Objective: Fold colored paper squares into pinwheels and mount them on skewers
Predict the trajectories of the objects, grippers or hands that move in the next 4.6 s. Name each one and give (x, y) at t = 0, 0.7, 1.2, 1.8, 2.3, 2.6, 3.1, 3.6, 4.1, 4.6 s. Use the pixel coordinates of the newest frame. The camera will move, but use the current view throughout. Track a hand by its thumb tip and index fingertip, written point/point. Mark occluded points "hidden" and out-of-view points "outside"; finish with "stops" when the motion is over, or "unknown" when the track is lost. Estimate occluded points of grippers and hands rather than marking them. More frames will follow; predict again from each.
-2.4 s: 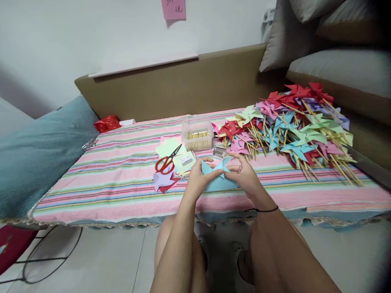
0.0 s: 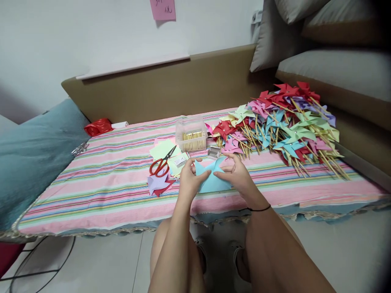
left hand: (212, 170)/(202, 163) (202, 163)/(195, 159) (206, 174)/(209, 173) (217, 175)/(209, 175) (216, 174)/(206, 175) (217, 173)/(206, 174) (215, 172)/(203, 172) (214, 173)/(198, 162) (213, 171)/(196, 162) (215, 174)/(198, 163)

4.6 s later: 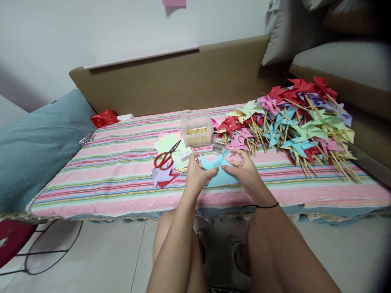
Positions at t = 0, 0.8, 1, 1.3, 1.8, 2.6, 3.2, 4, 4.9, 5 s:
light blue paper pinwheel: (220, 168) (213, 156) (213, 156) (216, 157) (218, 158) (222, 157) (219, 156) (220, 164) (218, 168) (217, 168)
left hand: (220, 168)/(204, 156) (212, 156)/(197, 159) (213, 157)/(198, 160) (215, 157)/(199, 159) (217, 159)/(201, 160) (222, 159)/(204, 158) (218, 158)/(201, 159) (219, 164)/(203, 154) (219, 167)/(203, 156) (219, 168)/(203, 157)
right hand: (221, 166)/(230, 152) (228, 158)/(223, 160) (225, 159)/(222, 160) (222, 160)/(222, 160) (220, 160)/(224, 163) (223, 157)/(230, 166) (220, 160)/(225, 162) (219, 166)/(226, 168) (217, 168)/(226, 172) (217, 169)/(227, 173)

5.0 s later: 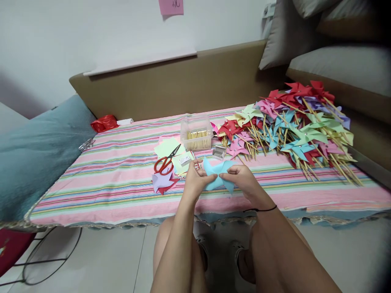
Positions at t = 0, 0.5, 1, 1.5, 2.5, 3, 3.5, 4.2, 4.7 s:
light blue paper pinwheel: (218, 174) (187, 159) (173, 154) (134, 166) (141, 163) (141, 164) (148, 158) (153, 157) (156, 154)
small clear box of pins: (219, 150) (219, 150) (213, 152) (213, 148) (210, 117) hidden hidden (210, 145) (210, 167)
left hand: (220, 174)/(203, 162) (186, 159)/(173, 157) (172, 154)/(164, 156) (134, 168)/(132, 174) (139, 165)/(141, 165) (140, 164)/(140, 167) (148, 160)/(145, 162) (152, 159)/(150, 162) (156, 157)/(153, 160)
right hand: (218, 175)/(229, 179) (227, 148)/(227, 150) (219, 145)/(218, 144) (220, 146)/(221, 147) (215, 116)/(216, 115) unknown

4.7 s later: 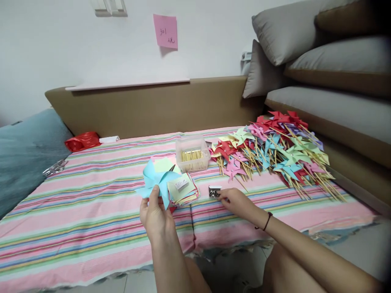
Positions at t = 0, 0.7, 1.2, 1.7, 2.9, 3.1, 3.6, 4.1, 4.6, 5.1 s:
light blue paper pinwheel: (156, 182) (183, 177) (191, 175) (192, 176) (196, 179) stops
left hand: (157, 186)/(153, 190) (183, 179)/(171, 181) (191, 177)/(178, 180) (191, 177)/(179, 181) (197, 180)/(178, 183) (196, 180)/(177, 183) (196, 181)/(176, 184) stops
right hand: (225, 199)/(219, 202) (217, 193)/(215, 196) (215, 192)/(214, 196) (216, 193)/(213, 193) (215, 191)/(212, 191) (216, 192)/(213, 190) (216, 192)/(213, 192) (221, 188)/(220, 191) (218, 194)/(216, 194) (218, 192)/(216, 195)

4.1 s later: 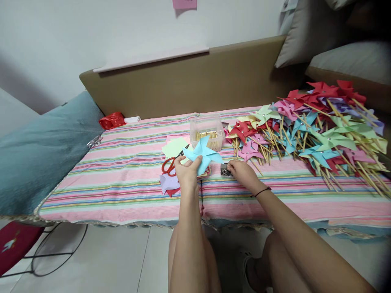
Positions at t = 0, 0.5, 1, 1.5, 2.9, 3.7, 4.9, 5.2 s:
right hand: (231, 167)/(229, 170) (228, 173)/(226, 173) (227, 170)/(225, 173) (249, 178)/(247, 181) (232, 171)/(229, 166) (241, 167)/(234, 166) (226, 170)/(228, 167) (227, 166)/(231, 156)

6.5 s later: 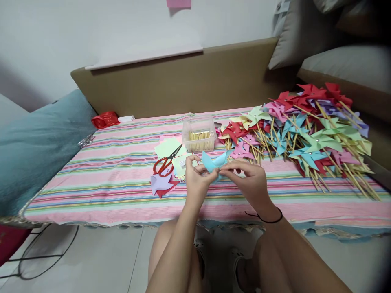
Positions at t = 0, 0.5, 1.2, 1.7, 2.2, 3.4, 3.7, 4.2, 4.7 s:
right hand: (221, 170)/(221, 172) (224, 167)/(223, 168) (223, 167)/(224, 168) (223, 167)/(231, 161) (223, 171)/(235, 151) (221, 170)/(231, 153) (221, 170)/(231, 154) (222, 167)/(232, 150) (216, 168)/(225, 152)

